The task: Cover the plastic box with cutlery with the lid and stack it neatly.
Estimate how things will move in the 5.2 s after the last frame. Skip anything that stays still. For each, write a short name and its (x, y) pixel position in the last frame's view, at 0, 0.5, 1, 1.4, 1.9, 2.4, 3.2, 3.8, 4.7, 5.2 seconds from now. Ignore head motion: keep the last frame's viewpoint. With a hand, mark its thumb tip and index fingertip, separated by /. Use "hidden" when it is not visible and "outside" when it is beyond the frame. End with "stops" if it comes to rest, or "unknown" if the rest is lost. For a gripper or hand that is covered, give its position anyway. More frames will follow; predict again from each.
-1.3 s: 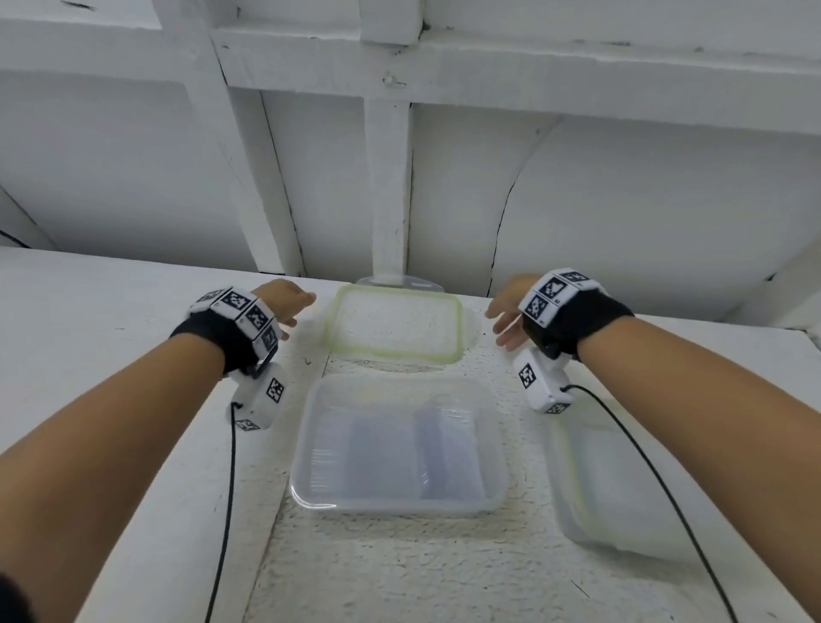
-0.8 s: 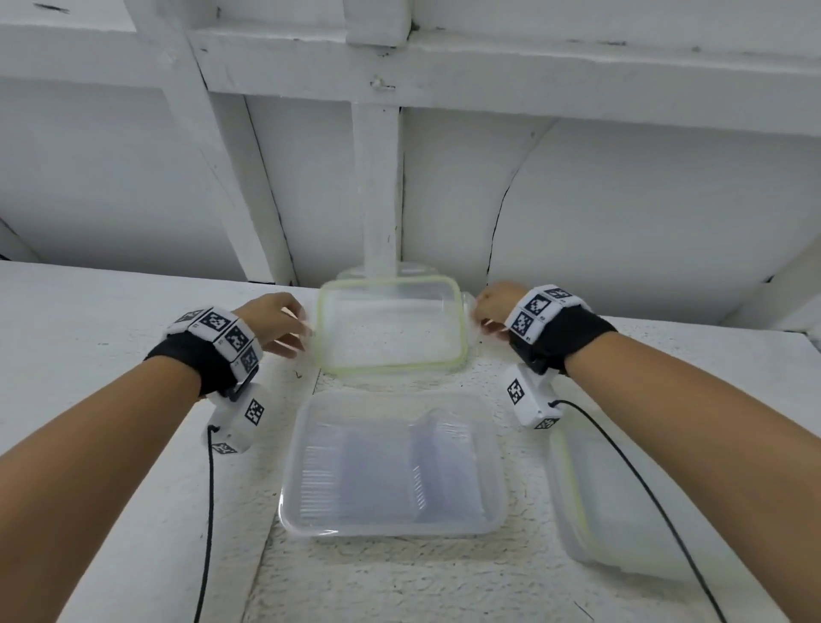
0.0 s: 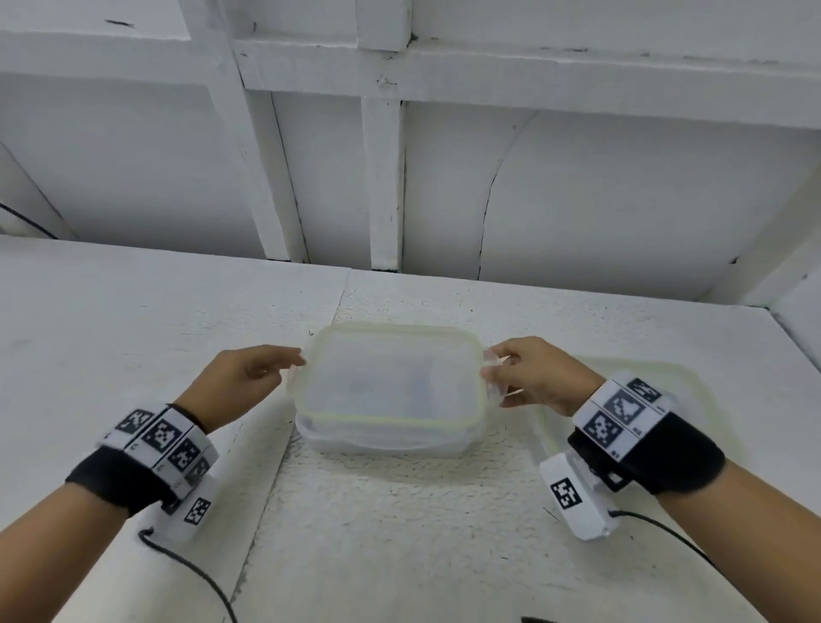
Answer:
left hand: (275, 370)/(308, 364) (310, 358)/(317, 361) (311, 356)/(315, 347) (306, 351)/(312, 346) (311, 352)/(314, 346) (311, 353)/(314, 346) (312, 357)/(308, 373) (386, 431)/(332, 354) (376, 455)/(364, 377) (328, 362)/(318, 355)
right hand: (481, 371)/(480, 364) (481, 380)/(476, 366) (482, 374)/(480, 358) (474, 377)/(475, 361) (476, 377)/(474, 361) (477, 376)/(476, 361) (474, 376)/(489, 395) (455, 380)/(470, 368) (395, 362)/(402, 343) (454, 374)/(455, 351)

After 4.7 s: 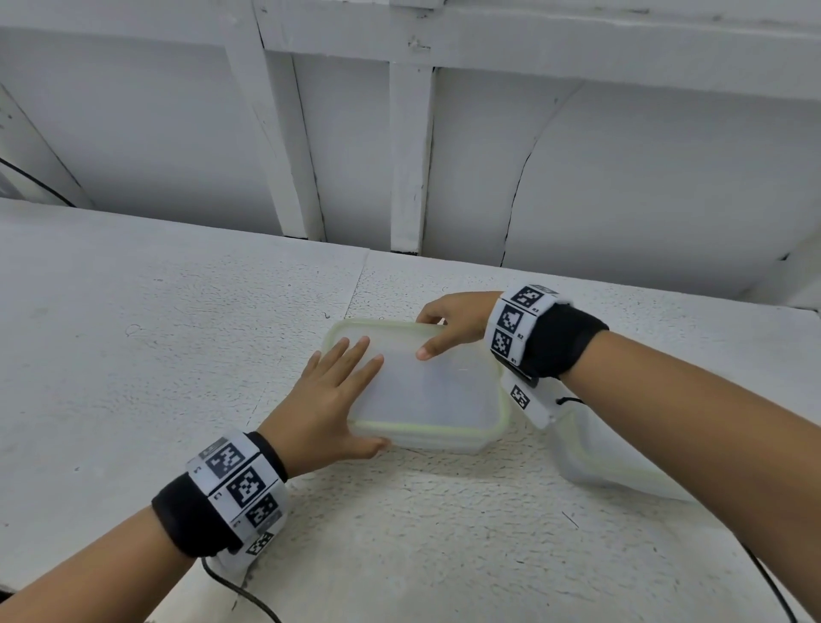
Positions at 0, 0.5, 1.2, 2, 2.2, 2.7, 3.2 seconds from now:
clear lid with green rim: (416, 378) (410, 378) (425, 256) stops
clear plastic box with bluish cutlery: (416, 393) (410, 391) (425, 271) stops
lidded plastic box with white cutlery: (635, 443) (635, 443) (635, 443) (635, 443) (661, 431) (450, 364) (399, 340)
left hand: (392, 449)/(381, 366) (345, 349)/(334, 340) (363, 244)/(364, 245) (560, 353)/(539, 342) (574, 388)/(558, 372) (375, 317)/(384, 317) (332, 300)/(338, 300)
right hand: (415, 353)/(421, 332) (476, 368)/(477, 343) (484, 249)/(484, 256) (670, 380)/(689, 349) (690, 390)/(717, 366) (531, 353)/(527, 319) (479, 340)/(476, 301)

